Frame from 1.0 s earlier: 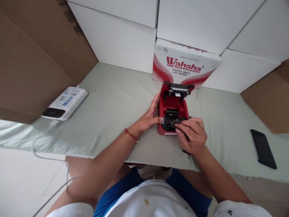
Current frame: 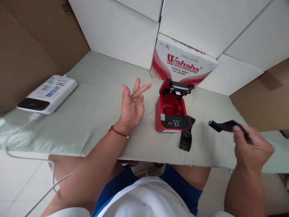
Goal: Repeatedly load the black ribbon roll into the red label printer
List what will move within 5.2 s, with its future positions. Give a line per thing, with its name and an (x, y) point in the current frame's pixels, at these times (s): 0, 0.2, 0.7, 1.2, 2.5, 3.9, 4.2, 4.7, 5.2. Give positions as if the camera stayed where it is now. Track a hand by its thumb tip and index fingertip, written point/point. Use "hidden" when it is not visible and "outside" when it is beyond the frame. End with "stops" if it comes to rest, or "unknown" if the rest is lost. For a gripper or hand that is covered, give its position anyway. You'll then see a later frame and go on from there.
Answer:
black ribbon roll: (222, 126) (208, 136) stops
black ribbon roll: (186, 135) (186, 135) (186, 132) (199, 132) (174, 122) (175, 126) (177, 124) (187, 122) (196, 120)
left hand: (124, 82)/(150, 81) (121, 83)/(145, 76) (151, 94)/(150, 83) (147, 105)/(147, 109) (157, 74)/(162, 79) (164, 114)/(157, 90) (165, 115)/(154, 92) (166, 115)/(162, 95) (164, 113)/(164, 94)
right hand: (233, 127)/(229, 124) (207, 142)/(201, 138) (188, 120)/(185, 115) (199, 125)/(187, 118) (184, 133)/(177, 123) (184, 135)/(181, 131) (185, 133)/(182, 128) unknown

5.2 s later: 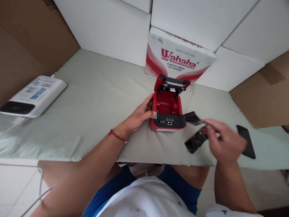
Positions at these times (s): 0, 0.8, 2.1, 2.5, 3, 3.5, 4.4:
black ribbon roll: (197, 140) (197, 140) (175, 120) (165, 114) (167, 117) stops
black ribbon roll: (193, 119) (183, 137) stops
left hand: (158, 113)/(159, 92) (107, 129)/(100, 114) (160, 100)/(157, 92) (160, 100)/(158, 92) (160, 98)/(157, 92) (154, 93)/(156, 91) (141, 94)/(159, 93)
right hand: (208, 126)/(202, 121) (211, 150)/(216, 139) (177, 113)/(170, 108) (164, 111)/(161, 112) (167, 109)/(159, 109) (169, 103)/(164, 106) (179, 111)/(178, 116)

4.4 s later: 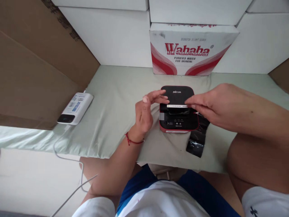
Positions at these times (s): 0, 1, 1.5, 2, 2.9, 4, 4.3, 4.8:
black ribbon roll: (178, 112) (178, 113) (180, 102) (189, 104) (201, 107) stops
black ribbon roll: (198, 136) (198, 136) (198, 136) (198, 136) (198, 136) (219, 138) (233, 140) (232, 149)
left hand: (142, 96)/(165, 91) (164, 114)/(158, 85) (161, 110)/(158, 89) (157, 98)/(156, 97) (159, 103)/(157, 98) stops
right hand: (190, 108)/(190, 113) (183, 116)/(177, 112) (188, 98)/(185, 102) unknown

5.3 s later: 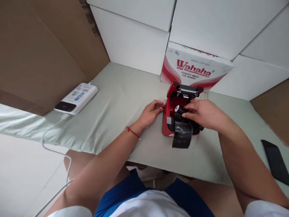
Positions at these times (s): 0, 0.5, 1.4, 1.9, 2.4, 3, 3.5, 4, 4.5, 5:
red label printer with black lid: (180, 112) (180, 112) (185, 115) (183, 116) stops
black ribbon roll: (202, 120) (202, 120) (202, 120) (202, 120) (202, 120) (202, 120) (202, 120) (202, 120) (202, 120) (218, 135)
black ribbon roll: (182, 123) (185, 127) (185, 129) (191, 125) (191, 125) (189, 128) (204, 103) (235, 129) (219, 156) (219, 156)
left hand: (164, 109)/(163, 105) (170, 130)/(178, 117) (174, 139)/(185, 136) (164, 118)/(171, 102) (169, 118)/(163, 97) (171, 120)/(164, 94) (161, 108)/(159, 102) (158, 119)/(159, 119) (159, 118)/(160, 118) (159, 118)/(161, 119)
right hand: (184, 112)/(182, 112) (179, 115)/(179, 115) (196, 102)/(190, 104) (191, 118)/(198, 124) (195, 125)/(191, 127) (193, 129)/(184, 124) (219, 89)/(211, 87) (245, 140)/(234, 134) (204, 108)/(201, 108) (214, 127)/(210, 125)

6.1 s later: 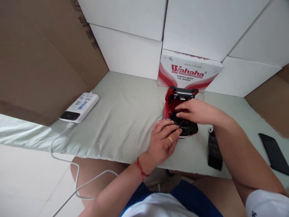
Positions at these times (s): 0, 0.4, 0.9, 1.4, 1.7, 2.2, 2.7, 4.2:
black ribbon roll: (181, 122) (185, 127) (184, 124) (184, 124) (185, 122) (180, 114) (228, 111) (196, 141)
black ribbon roll: (214, 149) (214, 149) (214, 149) (214, 149) (214, 149) (214, 149) (214, 149) (227, 157)
left hand: (177, 135)/(185, 131) (176, 140)/(187, 136) (165, 119)/(170, 105) (170, 123)/(164, 106) (169, 121)/(161, 96) (171, 121)/(163, 97) (157, 117)/(156, 118) (158, 119)/(159, 119)
right hand: (178, 112)/(177, 114) (186, 96)/(182, 92) (188, 118)/(182, 116) (193, 125)/(187, 118) (183, 129)/(184, 114) (188, 116)/(182, 112) (256, 97)/(254, 88) (226, 151)/(217, 144)

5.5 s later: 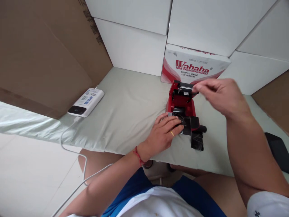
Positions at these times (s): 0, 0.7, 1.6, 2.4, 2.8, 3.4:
black ribbon roll: (182, 119) (182, 119) (181, 124) (197, 89) (201, 117) (204, 143)
left hand: (172, 130)/(183, 128) (172, 122)/(178, 113) (170, 113)/(166, 89) (159, 106)/(157, 104) (159, 113)/(159, 113) (161, 113)/(163, 113)
right hand: (194, 87)/(190, 90) (187, 113)/(182, 112) (179, 136)/(180, 119) (213, 82)/(209, 78) unknown

